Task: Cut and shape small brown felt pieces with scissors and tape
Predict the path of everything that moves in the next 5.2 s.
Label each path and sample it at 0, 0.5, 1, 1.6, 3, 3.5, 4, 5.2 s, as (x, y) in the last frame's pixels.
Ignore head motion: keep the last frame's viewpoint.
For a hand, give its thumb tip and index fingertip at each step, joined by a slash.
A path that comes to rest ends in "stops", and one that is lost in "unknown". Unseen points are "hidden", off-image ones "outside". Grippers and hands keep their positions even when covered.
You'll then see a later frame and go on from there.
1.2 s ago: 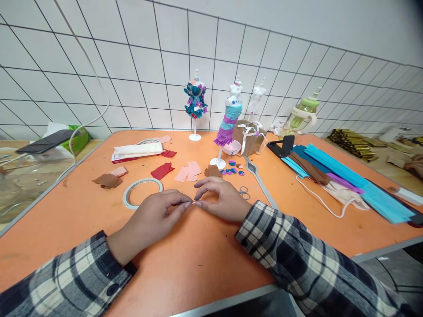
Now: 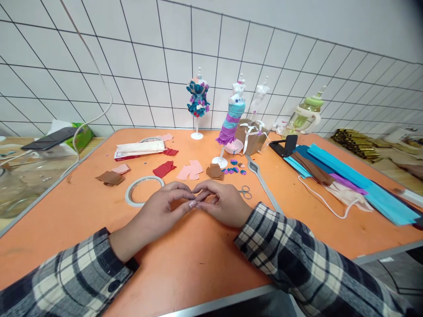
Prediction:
small metal scissors: (244, 192) (232, 190) (233, 187) (221, 190) (209, 196) (209, 196) (211, 190) (204, 213)
small pink and brown felt piece: (196, 200) (189, 192) (189, 182) (180, 184) (199, 203) (200, 204) (198, 205) (191, 198)
left hand: (196, 200)/(198, 200) (191, 196)/(188, 199) (186, 188)/(187, 183) (181, 188)/(182, 188) (200, 205)/(197, 207) (201, 207)/(200, 204) (198, 205)/(196, 208) (193, 200)/(190, 203)
right hand: (197, 203)/(192, 193) (231, 187)/(226, 188) (241, 189)/(239, 188) (232, 192)/(228, 193) (203, 204)/(204, 200) (206, 203)/(203, 200) (204, 200)/(205, 194) (199, 232)/(204, 227)

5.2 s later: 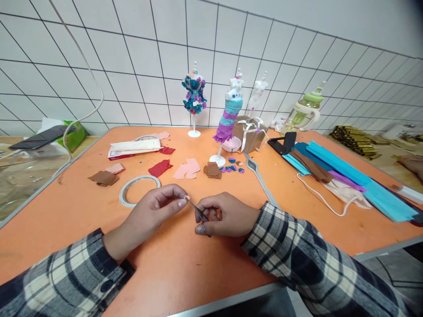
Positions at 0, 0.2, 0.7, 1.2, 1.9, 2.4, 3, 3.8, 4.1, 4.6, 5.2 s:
small metal scissors: (200, 214) (199, 214) (200, 216) (201, 220) (199, 221) (201, 224) (203, 223) stops
small pink and brown felt piece: (187, 198) (187, 198) (184, 201) (185, 206) (185, 211) (186, 216) (187, 216) (188, 210) (189, 211) (190, 212) (190, 214)
left hand: (189, 201)/(186, 204) (188, 201)/(185, 204) (187, 205)/(184, 207) (188, 209)/(183, 212) (187, 215)/(183, 217) (191, 221)/(182, 223) (191, 222)/(183, 222) (189, 216)/(183, 217) (190, 217)/(183, 219) (191, 218)/(184, 220) (191, 221)/(185, 222)
right hand: (194, 234)/(200, 228) (194, 235)/(200, 228) (196, 237)/(200, 231) (197, 242)/(199, 235) (198, 246)/(199, 238) (202, 252)/(201, 241) (203, 247)/(205, 239) (204, 242)/(204, 231) (204, 240)/(203, 232) (205, 239)/(204, 233) (205, 243)/(203, 236)

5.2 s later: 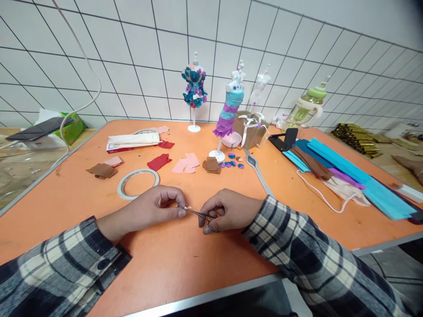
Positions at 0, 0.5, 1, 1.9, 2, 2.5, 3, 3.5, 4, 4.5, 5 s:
small metal scissors: (200, 214) (201, 214) (202, 217) (206, 209) (206, 193) (204, 189) (207, 189) (210, 185) (209, 187) (207, 188) (202, 208)
small pink and brown felt piece: (188, 208) (187, 208) (188, 210) (188, 205) (190, 201) (194, 196) (197, 200) (200, 192) (197, 196) (191, 192) (183, 185)
left hand: (188, 214)/(183, 215) (188, 215)/(182, 217) (188, 216)/(181, 218) (191, 210)/(185, 213) (192, 207)/(188, 210) (197, 200)/(195, 202) (197, 201)/(195, 205) (197, 206)/(199, 195) (196, 201)/(197, 185) (191, 192)/(190, 196) (183, 187)/(179, 190)
right hand: (203, 235)/(201, 229) (203, 235)/(199, 230) (204, 235)/(201, 231) (203, 225)/(202, 221) (203, 210)/(201, 203) (195, 202)/(200, 197) (197, 202)/(202, 197) (201, 195)/(205, 191) (198, 196)/(204, 193) (194, 196)/(201, 189) (194, 229)/(199, 218)

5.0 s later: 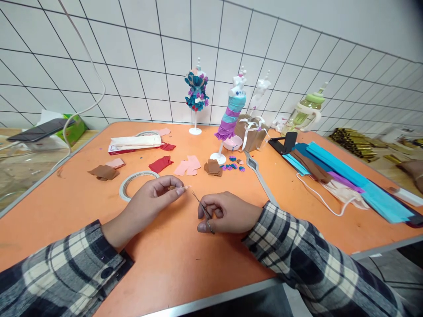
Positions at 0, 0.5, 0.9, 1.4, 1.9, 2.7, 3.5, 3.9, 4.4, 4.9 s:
small metal scissors: (204, 210) (203, 211) (204, 212) (204, 214) (204, 215) (206, 214) (206, 215) (208, 220) (206, 216) (208, 219)
small pink and brown felt piece: (186, 188) (191, 196) (187, 191) (191, 197) stops
left hand: (185, 189)/(182, 193) (191, 199)/(186, 202) (188, 192)/(184, 196) (193, 200)/(188, 203) stops
right hand: (197, 231)/(201, 220) (196, 234)/(199, 228) (196, 235)/(202, 231) (196, 237)/(199, 233) (197, 236)/(200, 233) (199, 235)/(204, 231) stops

